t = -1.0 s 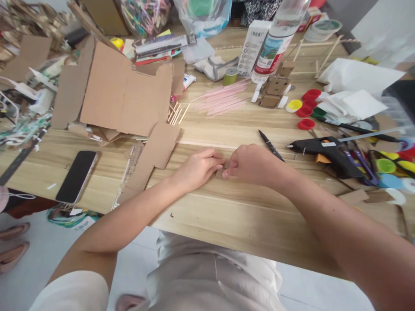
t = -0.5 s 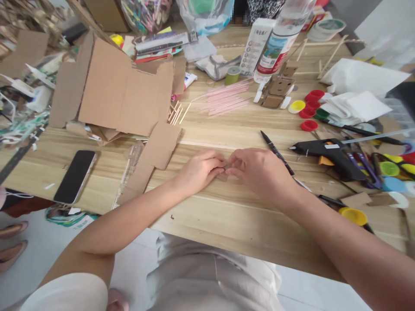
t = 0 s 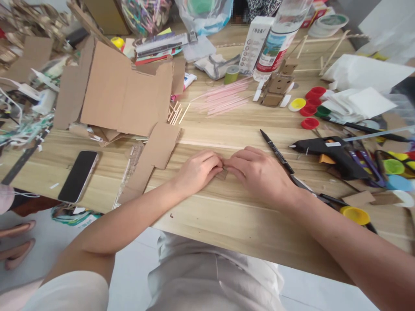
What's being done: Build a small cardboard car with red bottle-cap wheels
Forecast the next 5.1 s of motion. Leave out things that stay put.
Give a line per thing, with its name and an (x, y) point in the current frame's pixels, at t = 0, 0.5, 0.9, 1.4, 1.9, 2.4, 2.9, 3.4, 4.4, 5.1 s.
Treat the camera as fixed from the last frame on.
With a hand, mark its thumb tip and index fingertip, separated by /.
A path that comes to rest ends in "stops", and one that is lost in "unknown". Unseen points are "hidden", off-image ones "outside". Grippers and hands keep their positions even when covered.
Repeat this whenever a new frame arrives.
small folded cardboard strip: (222, 171) (220, 167) (220, 166) (221, 165) (222, 165) (220, 166) (220, 166) (219, 165) (231, 164) (234, 155)
black-handled scissors: (326, 199) (326, 199) (326, 199) (326, 199) (326, 199) (326, 199) (326, 199) (326, 199) (323, 204) (362, 187)
left hand: (221, 166)/(220, 170) (218, 160)/(217, 163) (218, 170)/(219, 165) (218, 168)/(220, 166) (216, 169)/(219, 166) (214, 168)/(216, 168) (214, 168)/(215, 169) (213, 167)/(216, 169) (227, 173)/(226, 166) (234, 159)/(234, 156)
right hand: (229, 164)/(223, 172) (226, 164)/(224, 173) (227, 166)/(224, 174) (230, 166)/(223, 173) (228, 167)/(225, 178) (227, 167)/(220, 172) (234, 170)/(220, 174) (231, 172)/(218, 171) (334, 212)/(336, 227) (370, 192)/(364, 194)

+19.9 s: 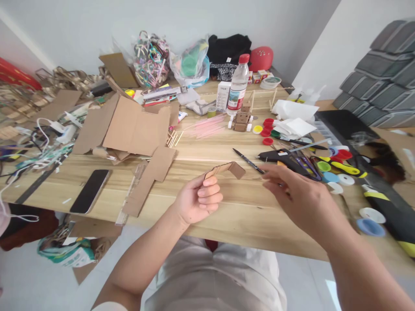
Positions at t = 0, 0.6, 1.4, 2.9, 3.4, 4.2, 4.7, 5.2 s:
small folded cardboard strip: (226, 168) (214, 166) (216, 176) (217, 179) (216, 179) (216, 180) (218, 182) (215, 177)
left hand: (216, 171)/(199, 186) (209, 164)/(202, 166) (213, 172)/(218, 173) (213, 184)/(215, 172) (212, 182)/(216, 172) (212, 182)/(215, 171) (211, 183)/(216, 171) (213, 176)/(215, 174)
right hand: (268, 181)/(258, 177) (225, 171)/(222, 179) (218, 178)/(220, 181) (219, 179)/(217, 186) (221, 178)/(218, 183) (217, 180)/(213, 184) (217, 183)/(211, 182) (217, 175)/(214, 176)

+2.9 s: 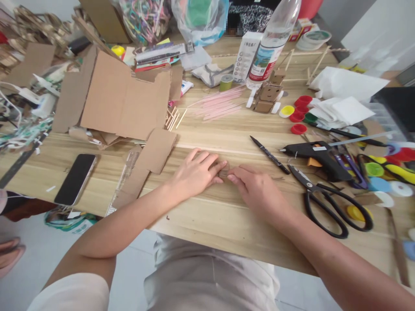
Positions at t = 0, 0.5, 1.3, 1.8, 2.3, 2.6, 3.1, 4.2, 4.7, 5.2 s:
left hand: (219, 178)/(223, 163) (219, 176)/(223, 163) (218, 176)/(223, 162) (217, 177)/(224, 162) (221, 169)/(222, 165) (219, 168)/(222, 163) (222, 196)/(223, 180) (216, 188)/(223, 172) (216, 186)/(224, 173) (216, 183)/(223, 172)
right hand: (229, 174)/(224, 182) (230, 172)/(227, 179) (225, 174)/(219, 179) (225, 179)/(217, 176) (226, 169)/(222, 169) (226, 168)/(225, 166) (225, 168)/(220, 175) (235, 191)/(216, 177) (239, 182)/(220, 173) (234, 175)/(216, 168)

